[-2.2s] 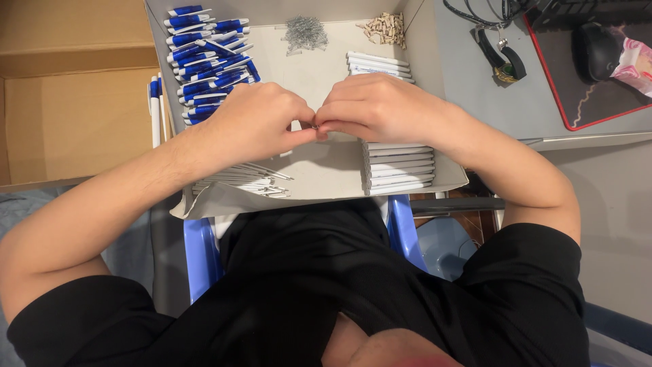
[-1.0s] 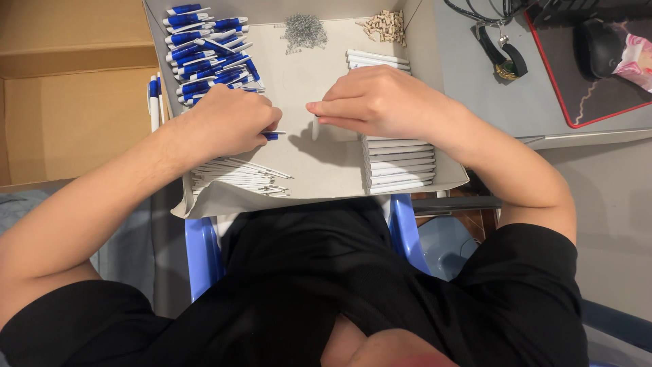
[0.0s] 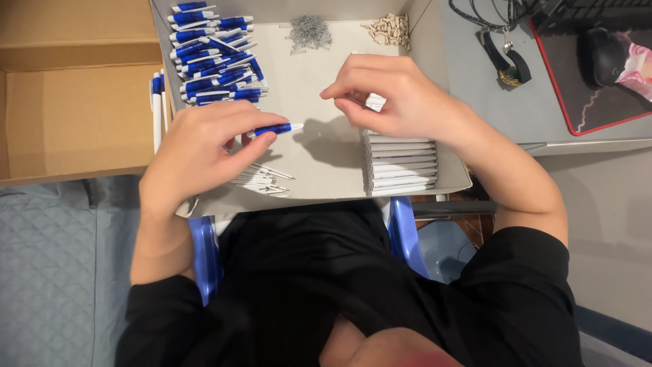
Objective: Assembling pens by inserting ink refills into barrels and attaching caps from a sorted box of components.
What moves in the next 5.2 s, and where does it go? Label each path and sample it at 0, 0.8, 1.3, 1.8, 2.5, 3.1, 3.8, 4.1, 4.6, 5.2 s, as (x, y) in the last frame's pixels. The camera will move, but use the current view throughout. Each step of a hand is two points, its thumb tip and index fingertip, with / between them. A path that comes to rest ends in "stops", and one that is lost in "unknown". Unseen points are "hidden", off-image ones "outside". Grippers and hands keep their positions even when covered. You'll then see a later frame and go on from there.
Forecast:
white pen barrel: (341, 126) (362, 121) (364, 125) (364, 127) (362, 126) (362, 127) (362, 129) (361, 129) (364, 130) (331, 132)
blue pen cap with white clip: (273, 129) (289, 143) (290, 142) (303, 135) (305, 133) (308, 133) (310, 134) (309, 135) (310, 141) (264, 139)
left hand: (271, 132)/(287, 125) (290, 152)/(301, 139) (290, 151)/(301, 141) (304, 145)/(315, 132) (302, 135)/(315, 128) (305, 136)/(318, 128) (308, 137)/(320, 130) (312, 138)/(322, 129) (315, 143)/(327, 138) (272, 137)/(283, 133)
right hand: (339, 99)/(327, 100) (342, 127)/(333, 121) (344, 130)/(329, 126) (339, 134)/(318, 124) (339, 130)/(323, 130) (338, 135)/(326, 131) (335, 136)/(325, 131) (334, 137)/(336, 134) (333, 140)/(339, 136) (381, 133)/(368, 123)

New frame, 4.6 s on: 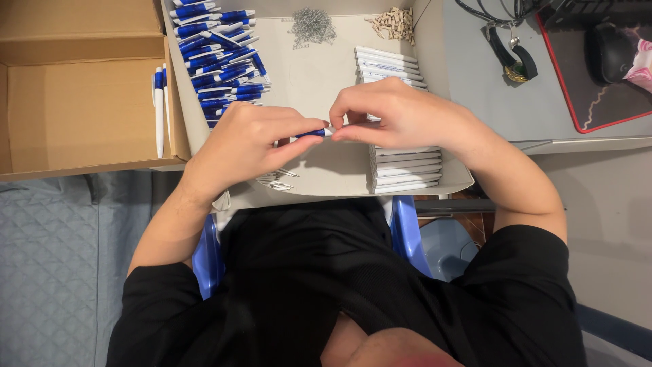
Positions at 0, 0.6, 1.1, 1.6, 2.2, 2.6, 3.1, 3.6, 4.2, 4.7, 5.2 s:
white pen barrel: (365, 122) (332, 124) (348, 126) (344, 123) (341, 123) (341, 124) (343, 127) (345, 121) (344, 121) (342, 124) (341, 126)
blue pen cap with white clip: (310, 134) (263, 131) (285, 135) (282, 132) (282, 130) (283, 129) (286, 133) (284, 127) (285, 128) (287, 131) (287, 135)
left hand: (315, 136)/(328, 130) (271, 129)/(283, 125) (293, 136)/(304, 132) (291, 136)/(302, 131) (292, 135)/(303, 127) (293, 135)/(304, 126) (296, 141)/(304, 129) (289, 129)/(301, 125) (289, 132)/(301, 126) (293, 137)/(303, 122) (297, 146)/(305, 128)
right hand: (333, 133)/(339, 129) (382, 126)/(370, 115) (379, 123)/(373, 116) (377, 120)/(370, 122) (375, 120)/(368, 129) (377, 117)/(381, 138) (376, 112)/(389, 146) (377, 123)/(371, 118) (379, 118)/(373, 120) (378, 113)/(381, 133) (377, 111)/(387, 139)

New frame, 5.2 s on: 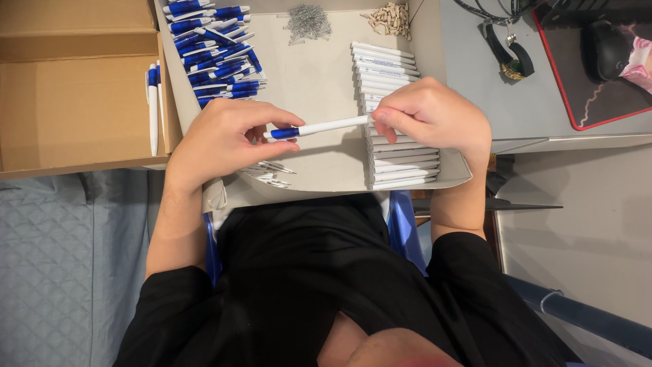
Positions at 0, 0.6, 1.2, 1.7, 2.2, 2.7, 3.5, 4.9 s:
left hand: (294, 144)/(302, 126) (284, 122)/(297, 130) (289, 129)/(301, 126) (290, 138)/(300, 123) (294, 143)/(300, 123) (288, 125)/(301, 125) (290, 133)/(300, 124) (288, 125)/(300, 128)
right hand: (375, 109)/(385, 137) (374, 119)/(370, 104) (377, 122)/(370, 115) (375, 117)/(373, 122) (375, 112)/(376, 127) (375, 116)/(375, 128) (374, 116)/(376, 132) (373, 119)/(371, 129)

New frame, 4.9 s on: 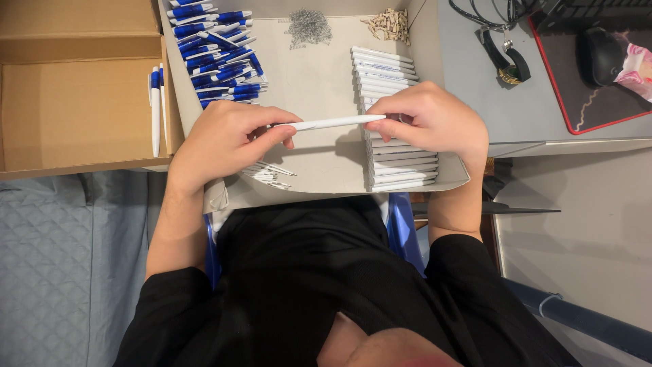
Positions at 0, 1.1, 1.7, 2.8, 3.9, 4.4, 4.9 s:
white pen barrel: (339, 121) (338, 125) (338, 127) (341, 122) (341, 122) (338, 125) (315, 111)
blue pen cap with white clip: (281, 125) (284, 128) (285, 130) (287, 131) (287, 129) (286, 129) (257, 109)
left hand: (289, 126)/(301, 129) (292, 136)/(301, 124) (293, 139)/(300, 125) (290, 135)/(299, 120) (290, 133)/(298, 119) (291, 135)/(296, 124) (269, 111)/(266, 102)
right hand: (373, 121)/(370, 131) (368, 117)/(385, 143) (371, 116)/(390, 146) (372, 121)/(355, 115) (370, 124)/(356, 117) (370, 122)/(364, 134) (374, 118)/(368, 135)

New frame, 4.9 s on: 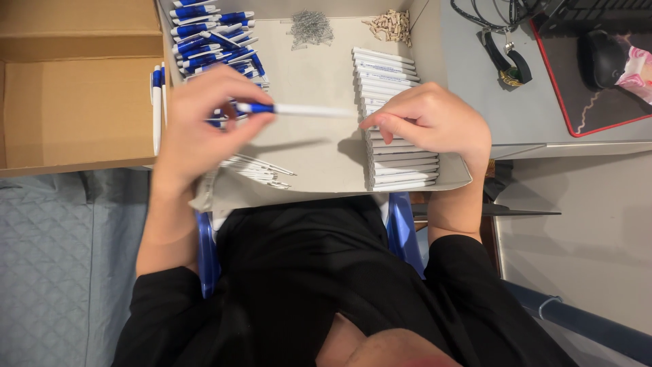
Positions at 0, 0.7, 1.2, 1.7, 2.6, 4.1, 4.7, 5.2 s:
white pen barrel: (317, 110) (68, 114) (117, 124) (150, 130) (147, 102) stops
blue pen cap with white clip: (259, 108) (166, 80) (120, 66) (145, 78) (148, 72) stops
left hand: (271, 110)/(268, 101) (56, 15)/(57, 19) (127, 62)/(124, 61) (160, 78)/(146, 63) (152, 103)/(151, 99) (170, 115)/(172, 117) (211, 163)/(215, 144) (230, 194)/(229, 194)
right hand: (375, 118)/(369, 135) (374, 124)/(359, 131) (374, 128)/(361, 133) (373, 130)/(361, 133) (376, 127)/(362, 130) (379, 121)/(365, 125) (380, 118)/(367, 122) (383, 128)/(368, 128)

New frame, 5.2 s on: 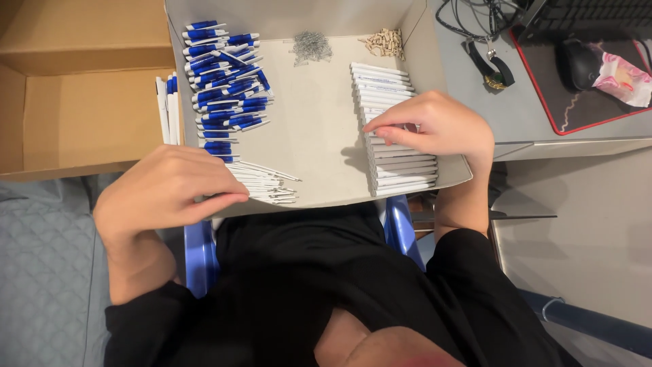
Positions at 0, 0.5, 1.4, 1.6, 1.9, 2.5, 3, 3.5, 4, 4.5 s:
thin white ink refill: hidden hidden hidden hidden hidden (278, 162) (323, 138) (356, 129) (358, 122) (361, 122)
left hand: (242, 196)/(240, 197) (272, 154)/(267, 157) (261, 183)/(260, 175) (262, 179)/(259, 175) (262, 174)/(259, 174) (270, 164)/(264, 165) (328, 128)/(321, 132) (351, 120)/(353, 124) (345, 121)/(351, 110) (304, 86)/(309, 72)
right hand: (380, 131)/(367, 133) (376, 121)/(364, 127) (379, 110)/(372, 124) (379, 110)/(371, 124) (379, 110)/(371, 124) (375, 117)/(369, 132) (368, 126)/(357, 124) (368, 136)/(360, 134) (370, 135)/(369, 137) (373, 132)/(375, 137)

